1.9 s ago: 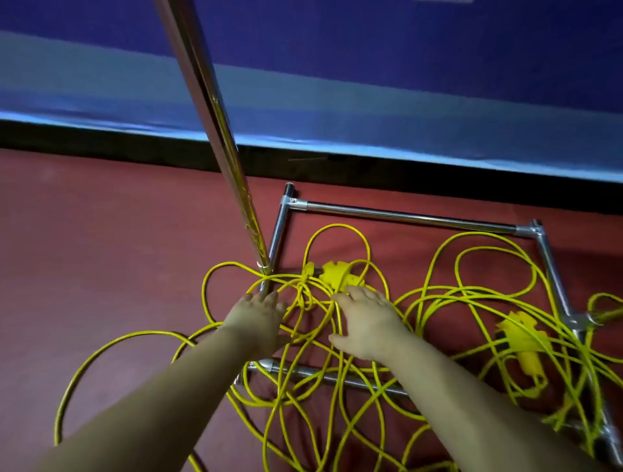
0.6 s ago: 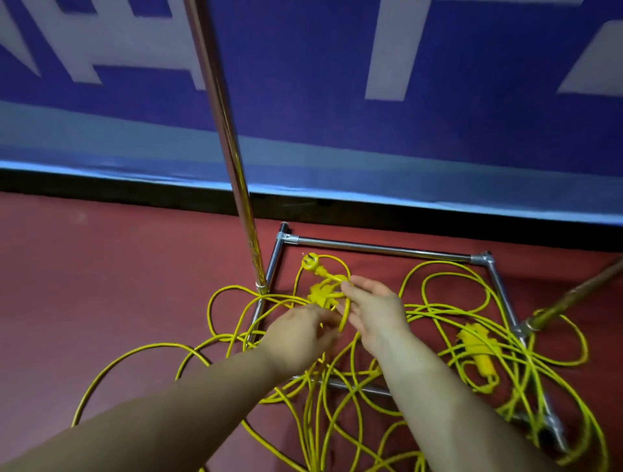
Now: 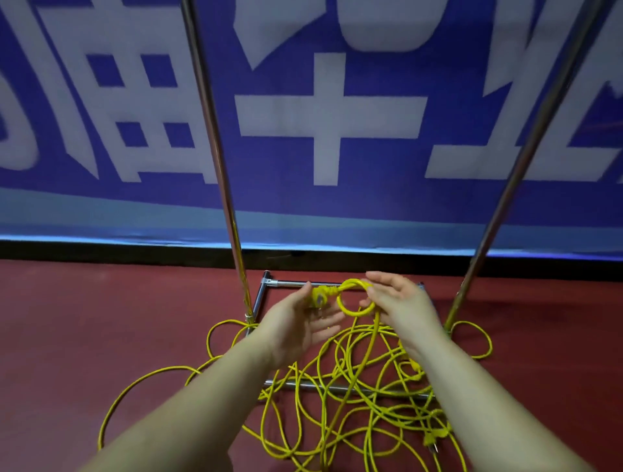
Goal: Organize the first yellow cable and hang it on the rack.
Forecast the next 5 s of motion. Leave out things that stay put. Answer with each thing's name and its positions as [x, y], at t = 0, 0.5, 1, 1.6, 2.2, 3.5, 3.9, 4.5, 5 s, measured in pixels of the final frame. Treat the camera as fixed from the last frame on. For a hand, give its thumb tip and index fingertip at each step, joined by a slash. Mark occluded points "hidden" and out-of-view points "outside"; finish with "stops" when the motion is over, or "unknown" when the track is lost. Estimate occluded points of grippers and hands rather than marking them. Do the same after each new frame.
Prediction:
yellow extension cable: [355, 336] [356, 364] [326, 355] [327, 358] [336, 361] [310, 392] [331, 389] [325, 387] [333, 381]
left hand: [313, 284]/[335, 300] [339, 334]/[346, 314] [314, 316]/[311, 314] [338, 310]/[337, 305] [292, 286]/[290, 294] [305, 296]/[310, 299] [338, 332]/[350, 371] [313, 310]/[321, 301] [335, 337]/[338, 343]
right hand: [365, 289]/[362, 275] [350, 317]/[350, 315] [346, 314]/[343, 306] [341, 314]/[343, 307] [369, 330]/[362, 338] [310, 354]/[312, 346] [358, 302]/[359, 304] [320, 353]/[314, 345] [353, 297]/[347, 301]

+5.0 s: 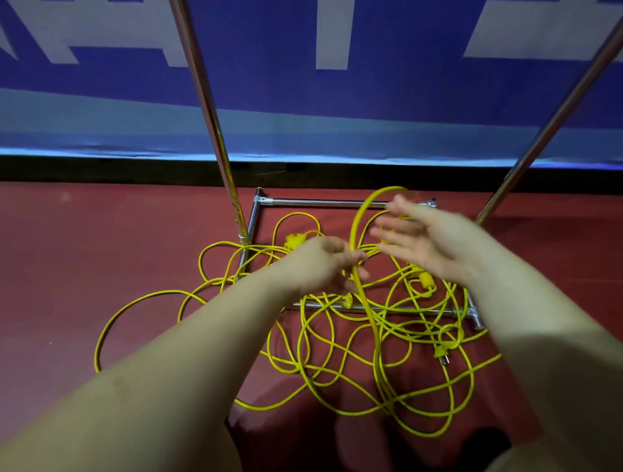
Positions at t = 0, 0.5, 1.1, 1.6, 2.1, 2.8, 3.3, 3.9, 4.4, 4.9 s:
yellow extension cable: [362, 307] [345, 303] [323, 309] [351, 303] [351, 301] [354, 300] [354, 298] [356, 303] [358, 302] [352, 303]
left hand: [361, 253]/[366, 261] [356, 230]/[367, 237] [318, 191]/[337, 199] [362, 267]/[354, 283] [336, 206]/[342, 208] [353, 245]/[364, 249] [344, 223]/[350, 223] [347, 216]/[355, 217] [372, 270]/[381, 272] [333, 204]/[339, 197]
right hand: [388, 201]/[377, 208] [378, 214]/[375, 204] [322, 292]/[318, 279] [401, 200]/[402, 201] [355, 247]/[347, 244] [414, 193]/[407, 195] [376, 223]/[368, 214] [358, 257]/[350, 255] [415, 196]/[407, 191] [346, 270]/[340, 264]

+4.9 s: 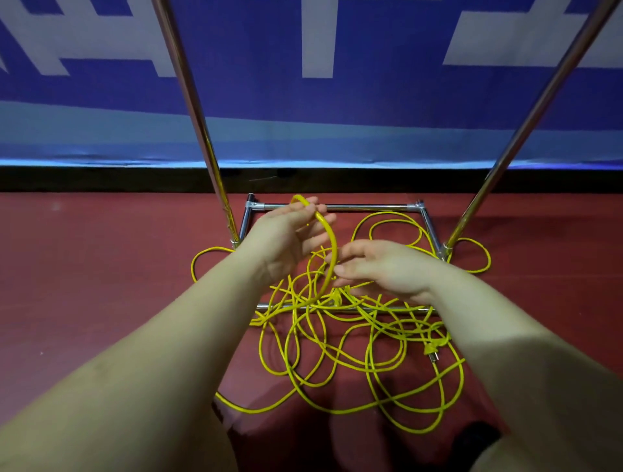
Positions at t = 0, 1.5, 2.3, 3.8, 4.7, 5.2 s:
left hand: [317, 206]/[322, 198] [352, 255]/[359, 257] [348, 250]/[360, 247] [354, 267]/[364, 257] [339, 252]/[348, 249] [349, 240]/[348, 238]
right hand: [330, 268]/[324, 263] [396, 193]/[391, 189] [397, 187]/[393, 183] [384, 211]/[378, 202] [370, 210]/[362, 200] [384, 197]/[375, 194]

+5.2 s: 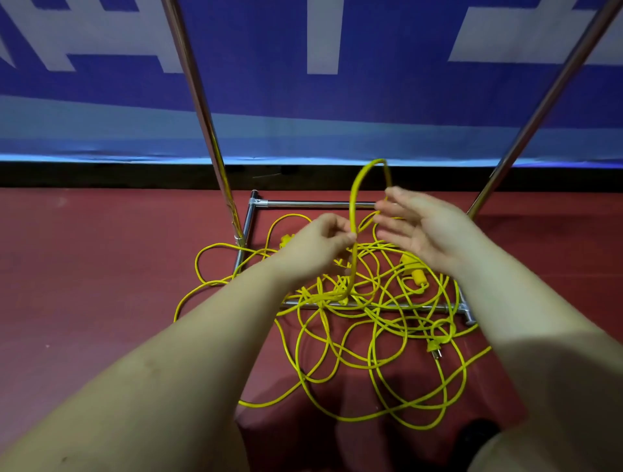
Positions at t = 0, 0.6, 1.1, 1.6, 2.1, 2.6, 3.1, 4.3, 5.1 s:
yellow extension cable: [349, 292] [346, 289] [346, 288] [350, 288] [356, 287] [352, 295] [344, 309] [358, 307] [359, 310]
left hand: [354, 234]/[354, 232] [354, 236]/[356, 246] [327, 203]/[332, 208] [346, 213]/[358, 226] [335, 208]/[347, 206] [359, 260]/[366, 264] [332, 223]/[337, 225] [361, 269]/[371, 266] [332, 221]/[333, 209]
right hand: [389, 191]/[381, 189] [384, 196]/[376, 192] [350, 254]/[343, 246] [387, 193]/[389, 189] [358, 244]/[354, 237] [395, 217]/[397, 210] [341, 284]/[332, 275] [404, 212]/[405, 206] [347, 275]/[345, 264]

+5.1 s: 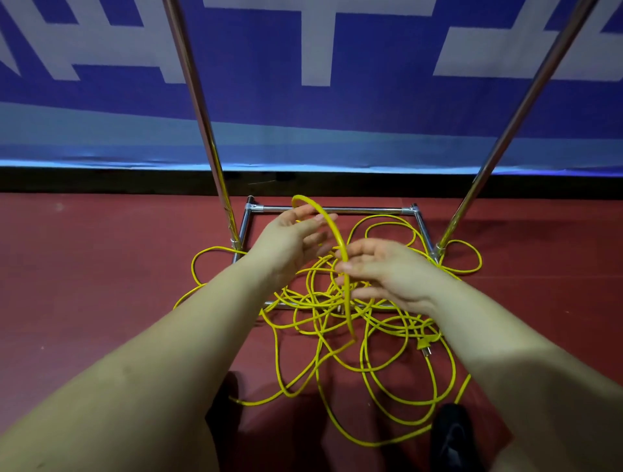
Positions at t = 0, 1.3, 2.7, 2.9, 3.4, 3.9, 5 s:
yellow extension cable: [348, 297] [357, 299] [354, 298] [354, 296] [350, 290] [345, 296] [334, 300]
left hand: [323, 217]/[324, 207] [362, 276]/[370, 275] [367, 276]/[367, 266] [360, 256]/[369, 261] [328, 215]/[340, 223] [333, 228]/[341, 224] [322, 211]/[324, 214]
right hand: [337, 265]/[335, 255] [396, 204]/[396, 196] [407, 198]/[404, 198] [393, 200]/[386, 204] [360, 231]/[352, 223] [358, 235]/[349, 239] [333, 256]/[328, 256]

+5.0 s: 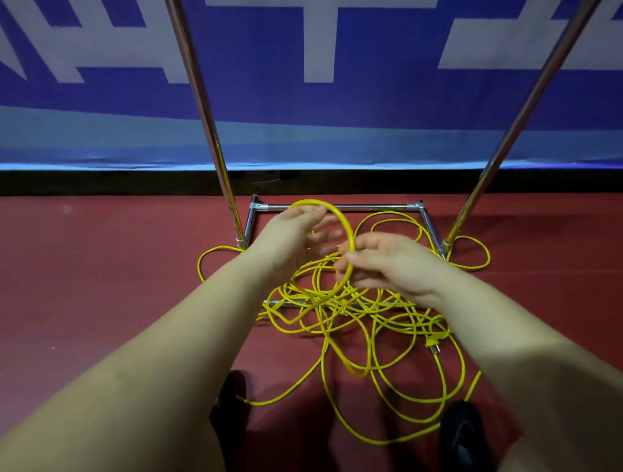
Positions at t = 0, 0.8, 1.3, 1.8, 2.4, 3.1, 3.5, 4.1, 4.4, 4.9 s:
yellow extension cable: [343, 297] [348, 299] [354, 296] [355, 302] [352, 297] [353, 298] [345, 296] stops
left hand: [328, 207]/[331, 210] [341, 226]/[340, 210] [361, 248]/[366, 237] [371, 270]/[379, 260] [339, 213]/[343, 204] [361, 252]/[374, 251] [315, 192]/[324, 184] [335, 215]/[340, 208] [322, 202]/[323, 200] [350, 236]/[355, 230]
right hand: [341, 252]/[335, 253] [362, 246]/[353, 238] [391, 205]/[385, 203] [389, 217]/[394, 209] [351, 274]/[342, 264] [403, 193]/[401, 193] [343, 254]/[340, 247] [351, 240]/[347, 246] [345, 251]/[340, 250] [379, 217]/[372, 217]

